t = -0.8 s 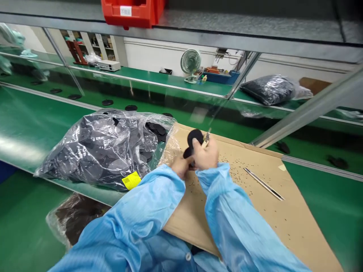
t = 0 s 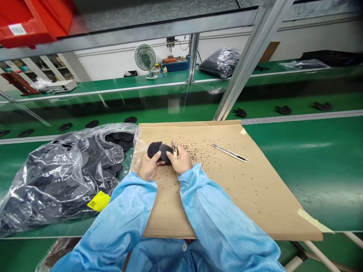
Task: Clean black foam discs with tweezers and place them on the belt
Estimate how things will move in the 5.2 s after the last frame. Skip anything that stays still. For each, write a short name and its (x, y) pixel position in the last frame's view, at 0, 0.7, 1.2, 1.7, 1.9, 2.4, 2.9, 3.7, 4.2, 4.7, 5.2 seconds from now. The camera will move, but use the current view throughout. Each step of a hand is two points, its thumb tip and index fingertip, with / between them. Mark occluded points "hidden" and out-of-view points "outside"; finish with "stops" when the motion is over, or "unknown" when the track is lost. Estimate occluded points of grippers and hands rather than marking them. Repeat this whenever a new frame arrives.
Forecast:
small metal cutters: (175, 150) (175, 150) (175, 149) (173, 150) (174, 152) (172, 158) (171, 159) (185, 147) (186, 147) (178, 149) (176, 149)
curved black plastic part: (154, 150) (157, 155) (158, 158) (156, 155) (157, 154) (158, 155) (158, 156) (155, 112) (162, 116) stops
black oval foam disc: (166, 153) (159, 152) (158, 154) (156, 152) (156, 151) (157, 153) (158, 154) (154, 111) hidden hidden hidden
left hand: (162, 151)/(160, 148) (163, 153)/(161, 148) (163, 155)/(163, 150) (159, 151)/(158, 147) (157, 151)/(159, 150) (159, 154)/(160, 148) (159, 154)/(159, 154) (159, 120)/(155, 110) (180, 145)/(175, 139) (180, 158)/(174, 145) (184, 161)/(174, 145)
right hand: (169, 152)/(170, 148) (167, 152)/(169, 151) (162, 155)/(167, 150) (161, 154)/(164, 149) (162, 155)/(162, 150) (163, 156)/(163, 156) (164, 157)/(162, 156) (177, 146)/(179, 145) (178, 146)/(179, 145) (168, 150)/(170, 149) (168, 152)/(170, 150)

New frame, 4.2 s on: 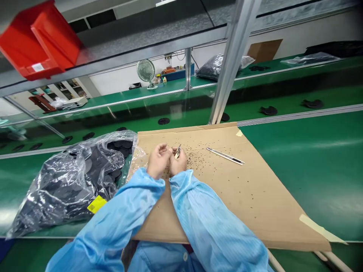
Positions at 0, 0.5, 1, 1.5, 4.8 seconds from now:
small metal cutters: (178, 152) (170, 154) (169, 154) (168, 155) (167, 158)
left hand: (171, 150)/(167, 145) (170, 162)/(166, 150) stops
right hand: (169, 151)/(172, 150) (161, 155)/(163, 154) (161, 157)/(164, 155) (160, 158)/(163, 156) (158, 162)/(160, 162)

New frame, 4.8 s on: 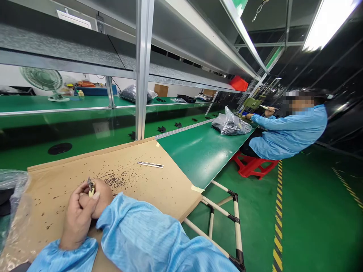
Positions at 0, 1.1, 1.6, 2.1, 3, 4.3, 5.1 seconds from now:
small metal cutters: (91, 187) (95, 144) (97, 141) (99, 137) (108, 179) (103, 187) (105, 185)
curved black plastic part: (133, 136) (133, 136) (125, 139) (117, 142) (101, 182) (85, 191) (87, 186)
left hand: (99, 193)/(89, 181) (89, 191)/(81, 185) (93, 188)/(79, 181) (75, 188)/(80, 185) (89, 193)/(84, 183) (79, 192)/(76, 184) (73, 186)/(71, 184)
right hand: (77, 199)/(81, 197) (90, 151)/(89, 150) unknown

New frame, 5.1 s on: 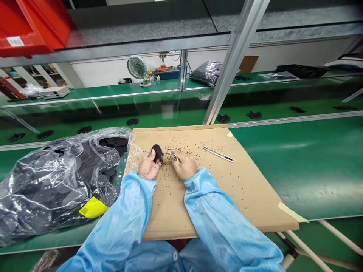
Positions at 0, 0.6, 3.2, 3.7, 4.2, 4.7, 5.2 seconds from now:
small metal cutters: (175, 157) (165, 164) (105, 172) (106, 173) (168, 143) (177, 155) (186, 152)
curved black plastic part: (158, 153) (156, 160) hidden hidden hidden (156, 151) (158, 155)
black oval foam disc: hidden hidden hidden hidden (153, 143) (166, 154) (173, 159)
left hand: (156, 150)/(155, 148) (157, 153)/(162, 151) unknown
right hand: (173, 158)/(169, 155) (167, 166)/(163, 161) (104, 179)/(106, 168) (108, 177)/(105, 171) (157, 146)/(158, 141) (170, 156)/(169, 150) (177, 153)/(177, 152)

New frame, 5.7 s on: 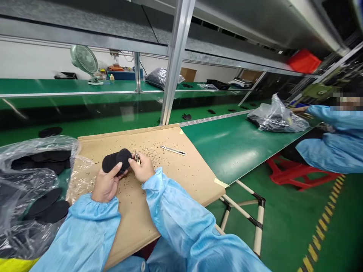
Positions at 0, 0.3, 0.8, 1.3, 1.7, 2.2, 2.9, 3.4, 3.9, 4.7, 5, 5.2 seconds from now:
small metal cutters: (137, 158) (138, 157) (134, 158) (135, 161) (135, 160) (134, 162) (133, 166) (133, 163) (145, 157) (149, 154) (145, 152) (145, 152)
curved black plastic part: (111, 162) (118, 163) (115, 164) (121, 165) (124, 166) (125, 164) (125, 164) (123, 161) (89, 125) (88, 129) stops
curved black plastic part: (186, 116) (186, 116) (186, 116) (186, 116) (186, 116) (186, 116) (186, 116) (186, 116) (186, 116) (154, 116) (137, 121) (113, 147)
left hand: (123, 162)/(118, 156) (123, 162)/(121, 156) (122, 163)/(116, 156) (122, 164)/(120, 157) (123, 166)/(122, 163) (121, 163)/(120, 158) (118, 163)/(121, 160) (119, 161)/(118, 158) (97, 129)/(94, 117) (150, 121)/(146, 116) (127, 122)/(124, 122) (107, 145)/(102, 144)
right hand: (130, 160)/(130, 160) (130, 159)/(130, 159) (128, 162)/(128, 162) (125, 162)/(126, 162) (123, 165)/(128, 164) (123, 163)/(126, 163) (125, 164)/(122, 164) (127, 161)/(125, 160) (137, 153)/(142, 150) (144, 149)/(146, 149) (140, 148)/(145, 145) (140, 148)/(144, 142)

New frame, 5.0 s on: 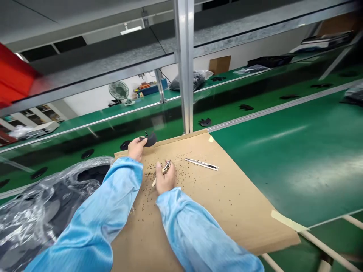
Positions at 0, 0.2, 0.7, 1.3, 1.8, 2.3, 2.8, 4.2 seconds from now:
small metal cutters: (164, 168) (164, 168) (141, 185) (141, 188) (143, 187) (151, 177) (149, 178) (139, 195)
curved black plastic part: (149, 140) (103, 183) (70, 215) (67, 216) (72, 215) (71, 210) (81, 202) (94, 211)
left hand: (147, 138)/(145, 138) (128, 163)/(126, 162) (121, 181)/(122, 177) (122, 182)/(125, 177) (124, 183)/(125, 178) (123, 181)/(124, 176) (126, 184)/(125, 179) (128, 185)/(132, 182)
right hand: (158, 164)/(166, 160) (157, 166)/(163, 157) (136, 190)/(137, 178) (136, 192)/(137, 182) (142, 190)/(139, 184) (147, 180)/(146, 174) (145, 181)/(145, 175) (140, 198)/(138, 196)

